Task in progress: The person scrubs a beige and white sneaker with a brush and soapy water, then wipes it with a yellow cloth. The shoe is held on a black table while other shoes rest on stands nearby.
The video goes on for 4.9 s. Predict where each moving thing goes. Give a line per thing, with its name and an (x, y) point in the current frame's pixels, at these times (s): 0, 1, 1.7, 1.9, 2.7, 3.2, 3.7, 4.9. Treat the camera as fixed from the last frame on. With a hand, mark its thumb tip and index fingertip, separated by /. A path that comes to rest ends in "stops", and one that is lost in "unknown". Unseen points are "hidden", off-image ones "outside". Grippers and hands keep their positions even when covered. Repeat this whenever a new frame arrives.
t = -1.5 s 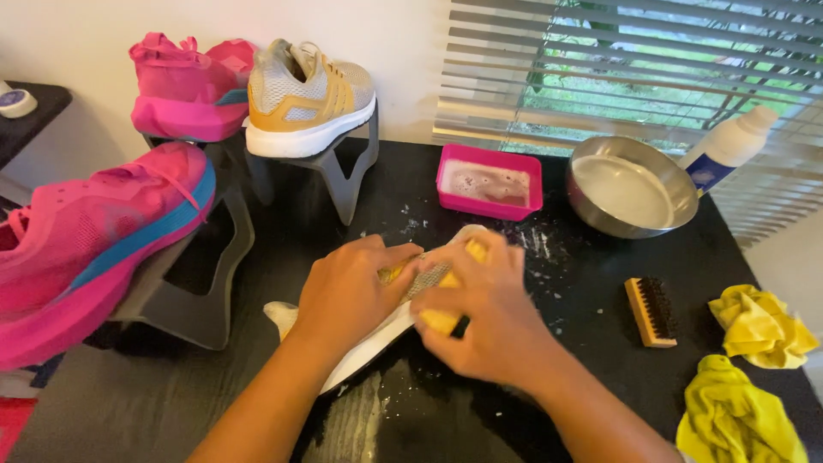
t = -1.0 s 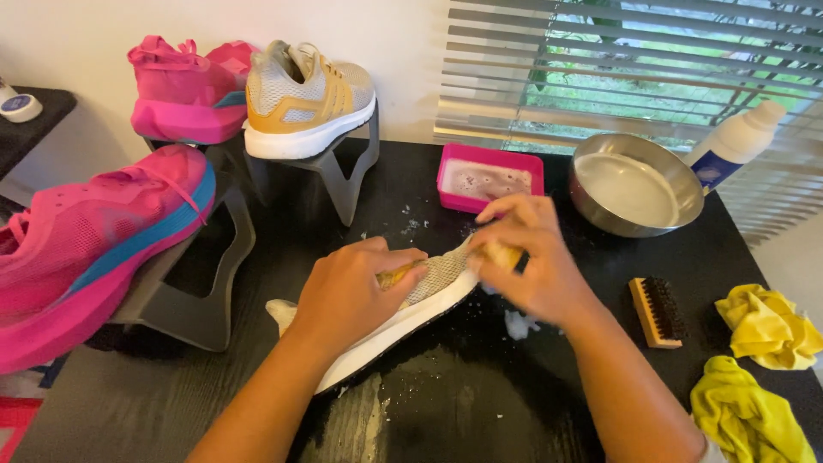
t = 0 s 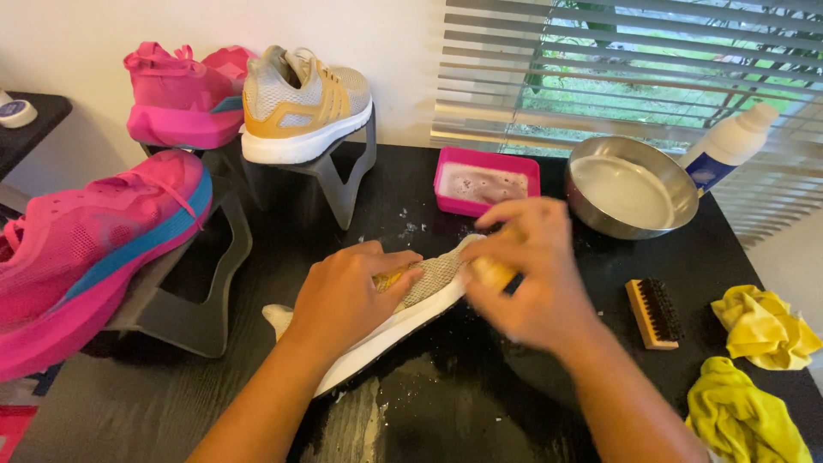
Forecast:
wooden brush with blue bristles: (502, 260) (494, 262) (506, 256) (492, 259) (521, 234) (466, 288) (516, 238) (490, 257)
right hand: (464, 282)/(463, 267) (453, 279)/(443, 270) (469, 276)/(458, 269) (449, 283)/(442, 276) (476, 253)/(474, 241) (428, 310)/(413, 281) (481, 252)/(475, 242) (456, 279)/(454, 273)

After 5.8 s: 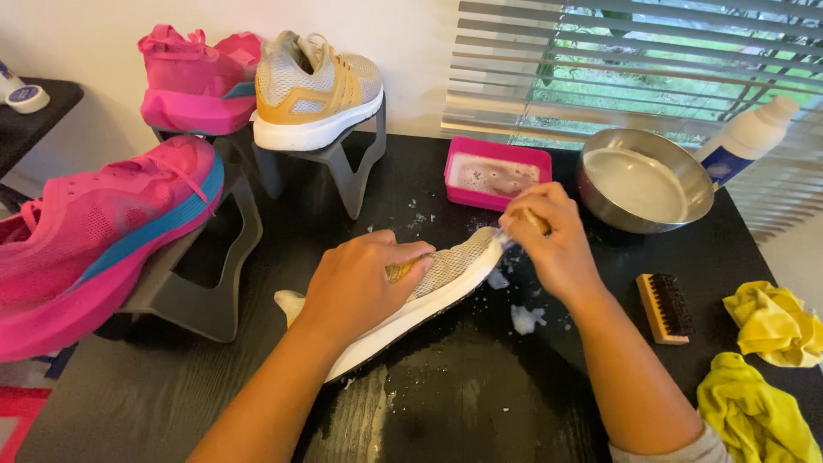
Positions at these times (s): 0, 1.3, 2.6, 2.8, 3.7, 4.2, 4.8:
wooden brush with blue bristles: (526, 224) (513, 235) (539, 229) (468, 274) (493, 250) (537, 229) (461, 278)
right hand: (508, 225)/(505, 220) (472, 251)/(472, 241) (481, 239)/(485, 232) (424, 299)/(424, 293) (458, 272)/(445, 260) (492, 238)/(485, 235) (420, 306)/(414, 300)

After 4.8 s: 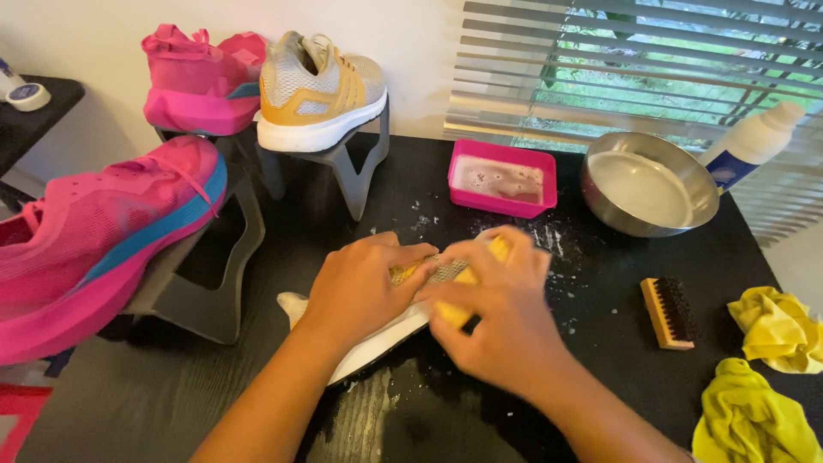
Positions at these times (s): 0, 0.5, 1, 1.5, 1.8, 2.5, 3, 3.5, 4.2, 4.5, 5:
beige and white sneaker: (391, 307) (393, 308) (396, 306) (395, 308) (397, 309) (403, 314) (403, 306) (428, 297) (425, 288) (423, 285) (404, 309)
wooden brush with blue bristles: (469, 282) (482, 272) (535, 235) (533, 236) (511, 254) (609, 286) (618, 296) (611, 301) stops
light yellow cloth: (777, 329) (777, 329) (777, 329) (777, 329) (777, 329) (777, 329) (777, 329) (777, 329) (733, 316) (770, 303) (628, 253)
right hand: (427, 309)/(422, 304) (448, 288)/(440, 288) (493, 246)/(493, 236) (488, 250)/(483, 246) (475, 268)/(478, 261) (630, 279)/(623, 280) (622, 314)/(642, 298) (798, 414)/outside (754, 338)/outside outside (711, 270)/(681, 222)

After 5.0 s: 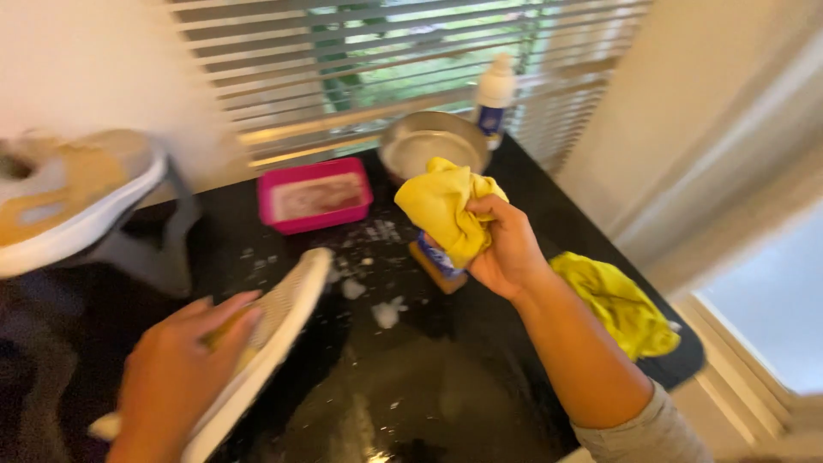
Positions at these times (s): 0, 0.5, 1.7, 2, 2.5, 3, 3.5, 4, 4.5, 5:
beige and white sneaker: (238, 360) (231, 381) (227, 376) stops
light yellow cloth: (449, 210) (365, 241) (316, 321) (315, 339) (382, 294) (389, 283) (415, 250) (409, 251) (387, 253) (351, 253)
left hand: (252, 322)/(250, 296) (243, 327)/(247, 302) (231, 306)/(251, 295) (234, 304)/(250, 295) (231, 300)/(246, 290) (248, 312)/(253, 292) stops
right hand: (468, 207)/(442, 176) (341, 254)/(343, 238) (306, 385)/(245, 349) (309, 413)/(243, 375) (362, 272)/(342, 258) (394, 232)/(352, 229) (418, 226)/(387, 209) (419, 215)/(356, 208) (356, 278)/(368, 220) (336, 297)/(309, 238)

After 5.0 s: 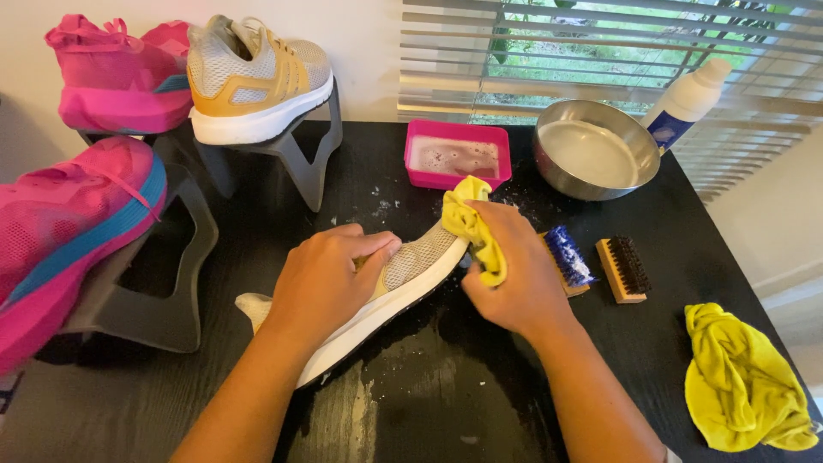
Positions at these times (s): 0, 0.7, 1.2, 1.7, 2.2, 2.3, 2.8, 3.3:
beige and white sneaker: (361, 302) (369, 299) (358, 306) (370, 310) (362, 302) (362, 301) (356, 297) (405, 305)
light yellow cloth: (472, 229) (472, 236) (400, 316) (514, 245) (466, 253) (460, 263) (473, 313) (736, 217)
left hand: (388, 250)/(396, 232) (392, 249)/(401, 233) (389, 246)/(401, 241) (409, 263)/(417, 247) (394, 248)/(402, 237) (393, 248)/(401, 237) (386, 241)/(391, 237) (397, 279)/(372, 292)
right hand: (473, 268)/(470, 202) (482, 253)/(469, 228) (405, 338)/(389, 334) (535, 257)/(566, 219) (461, 277)/(458, 242) (458, 285)/(443, 263) (475, 325)/(483, 288) (770, 215)/(797, 209)

